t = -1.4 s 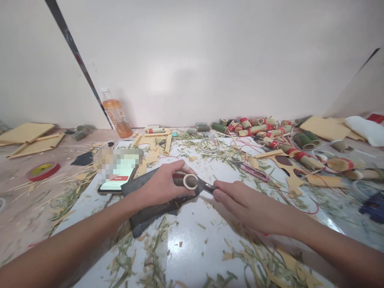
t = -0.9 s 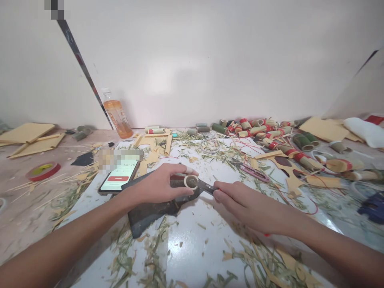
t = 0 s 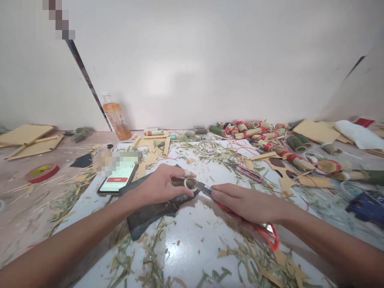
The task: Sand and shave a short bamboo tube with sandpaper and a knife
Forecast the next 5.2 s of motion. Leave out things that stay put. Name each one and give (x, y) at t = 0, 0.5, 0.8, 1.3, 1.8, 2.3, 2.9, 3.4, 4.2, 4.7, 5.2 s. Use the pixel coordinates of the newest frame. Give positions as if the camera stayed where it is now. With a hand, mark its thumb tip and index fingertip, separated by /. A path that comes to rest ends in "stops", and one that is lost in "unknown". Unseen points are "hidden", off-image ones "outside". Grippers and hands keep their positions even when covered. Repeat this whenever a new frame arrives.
red and black utility knife: (231, 210) (215, 191) (214, 191) (226, 208) (229, 209) (218, 190) (211, 194) (210, 192) (212, 189) (223, 202) (226, 206)
left hand: (195, 194)/(196, 180) (193, 193)/(195, 178) (193, 193)/(196, 180) (194, 193)/(196, 182) (196, 195)/(197, 184) (193, 192)/(194, 179) (194, 195)/(195, 180) (193, 193)/(195, 179) (195, 186)/(201, 179) (196, 189)/(203, 180) (196, 190)/(203, 180)
right hand: (210, 190)/(220, 208) (214, 190)/(221, 204) (214, 191)/(221, 206) (213, 192)/(221, 208) (213, 194)/(214, 206) (216, 192)/(225, 207) (214, 196)/(225, 209) (215, 198)/(222, 201) (213, 187)/(219, 205) stops

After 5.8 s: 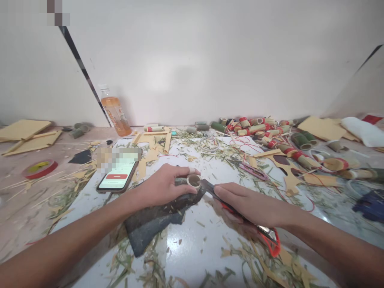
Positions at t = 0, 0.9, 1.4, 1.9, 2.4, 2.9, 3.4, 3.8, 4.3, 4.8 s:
short bamboo tube: (193, 182) (194, 183) (194, 183) (194, 179) (193, 172) (192, 156) stops
red and black utility knife: (234, 210) (218, 191) (221, 196) (227, 200) (233, 189) (223, 162) (222, 164) (223, 162) (225, 163) (227, 161)
left hand: (198, 189)/(202, 178) (198, 190)/(204, 175) (198, 190)/(204, 178) (198, 187)/(202, 178) (196, 173)/(200, 167) (193, 157)/(197, 153) (194, 159)/(197, 155) stops
right hand: (213, 187)/(227, 211) (215, 184)/(228, 205) (214, 186)/(226, 208) (212, 182)/(222, 203) (208, 171)/(226, 192) (206, 153)/(218, 166) (205, 153)/(216, 167) (206, 152)/(218, 165) stops

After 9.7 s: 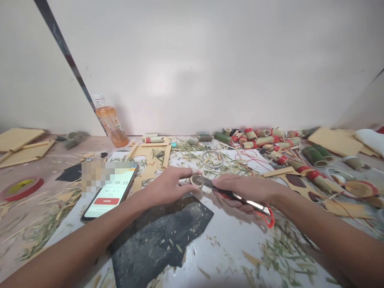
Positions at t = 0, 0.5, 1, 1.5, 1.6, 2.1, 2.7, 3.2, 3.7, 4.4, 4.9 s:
short bamboo tube: (197, 182) (195, 182) (195, 182) (195, 182) (195, 182) (194, 182) (194, 182) (189, 180) (189, 184) (187, 186) (186, 190)
red and black utility knife: (233, 196) (233, 192) (228, 190) (226, 191) (226, 191) (233, 199) (233, 194) (218, 171) (215, 184) (213, 188) (221, 160)
left hand: (199, 187)/(203, 179) (197, 185)/(203, 177) (196, 185)/(204, 175) (196, 184)/(203, 175) (196, 183)/(204, 175) (195, 183)/(204, 175) (194, 185)/(202, 173) (193, 173)/(198, 171) (206, 192)/(201, 187) (213, 194)/(191, 195) (207, 191)/(188, 196)
right hand: (211, 181)/(225, 198) (215, 178)/(231, 194) (214, 179)/(230, 195) (212, 178)/(229, 196) (213, 178)/(229, 196) (213, 183)/(228, 198) (212, 178)/(225, 198) (218, 171)/(226, 184) (210, 188)/(221, 193) (206, 193)/(219, 197) (212, 166)/(217, 172)

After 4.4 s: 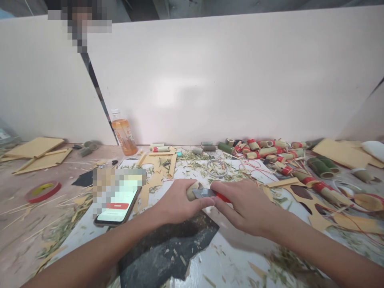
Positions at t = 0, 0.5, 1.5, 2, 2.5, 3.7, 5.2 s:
short bamboo tube: (193, 192) (192, 196) (195, 217) (194, 211) (192, 217) (192, 211) (192, 214)
red and black utility knife: (217, 194) (224, 169) (223, 228) (234, 201) (223, 229) (231, 202) (225, 232)
large black sandpaper sheet: (164, 248) (164, 248) (164, 248) (164, 248) (163, 249) (166, 253) (163, 280)
left hand: (217, 200)/(197, 202) (211, 197)/(194, 202) (218, 228)/(199, 226) (211, 219)/(197, 218) (211, 234)/(206, 214) (212, 219)/(201, 215) (213, 243)/(198, 211)
right hand: (210, 199)/(223, 203) (216, 174)/(221, 180) (217, 232)/(212, 223) (230, 205)/(224, 198) (220, 233)/(215, 228) (227, 207)/(223, 201) (223, 239)/(217, 229)

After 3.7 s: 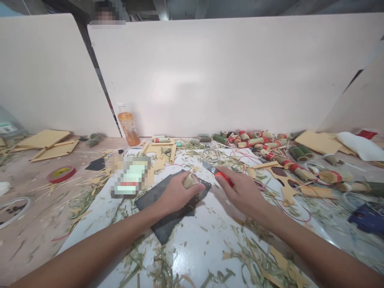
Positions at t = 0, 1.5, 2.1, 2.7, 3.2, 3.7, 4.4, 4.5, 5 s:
short bamboo tube: (190, 182) (190, 183) (190, 192) (190, 189) (189, 183) (190, 190) (188, 178) (188, 180) (191, 188)
red and black utility knife: (220, 174) (215, 192) (217, 198) (217, 196) (223, 186) (218, 198) (219, 185) (218, 185) (214, 196)
left hand: (205, 185)/(197, 185) (205, 198)/(195, 181) (207, 208)/(188, 199) (204, 198)/(184, 196) (205, 192)/(188, 191) (206, 200)/(187, 198) (200, 184)/(189, 186) (198, 186)/(189, 187) (207, 201)/(200, 189)
right hand: (217, 177)/(214, 176) (212, 195)/(209, 193) (213, 202)/(214, 202) (213, 198)/(214, 199) (218, 188)/(217, 190) (213, 200)/(214, 203) (216, 186)/(215, 187) (214, 188)/(215, 191) (211, 199)/(210, 198)

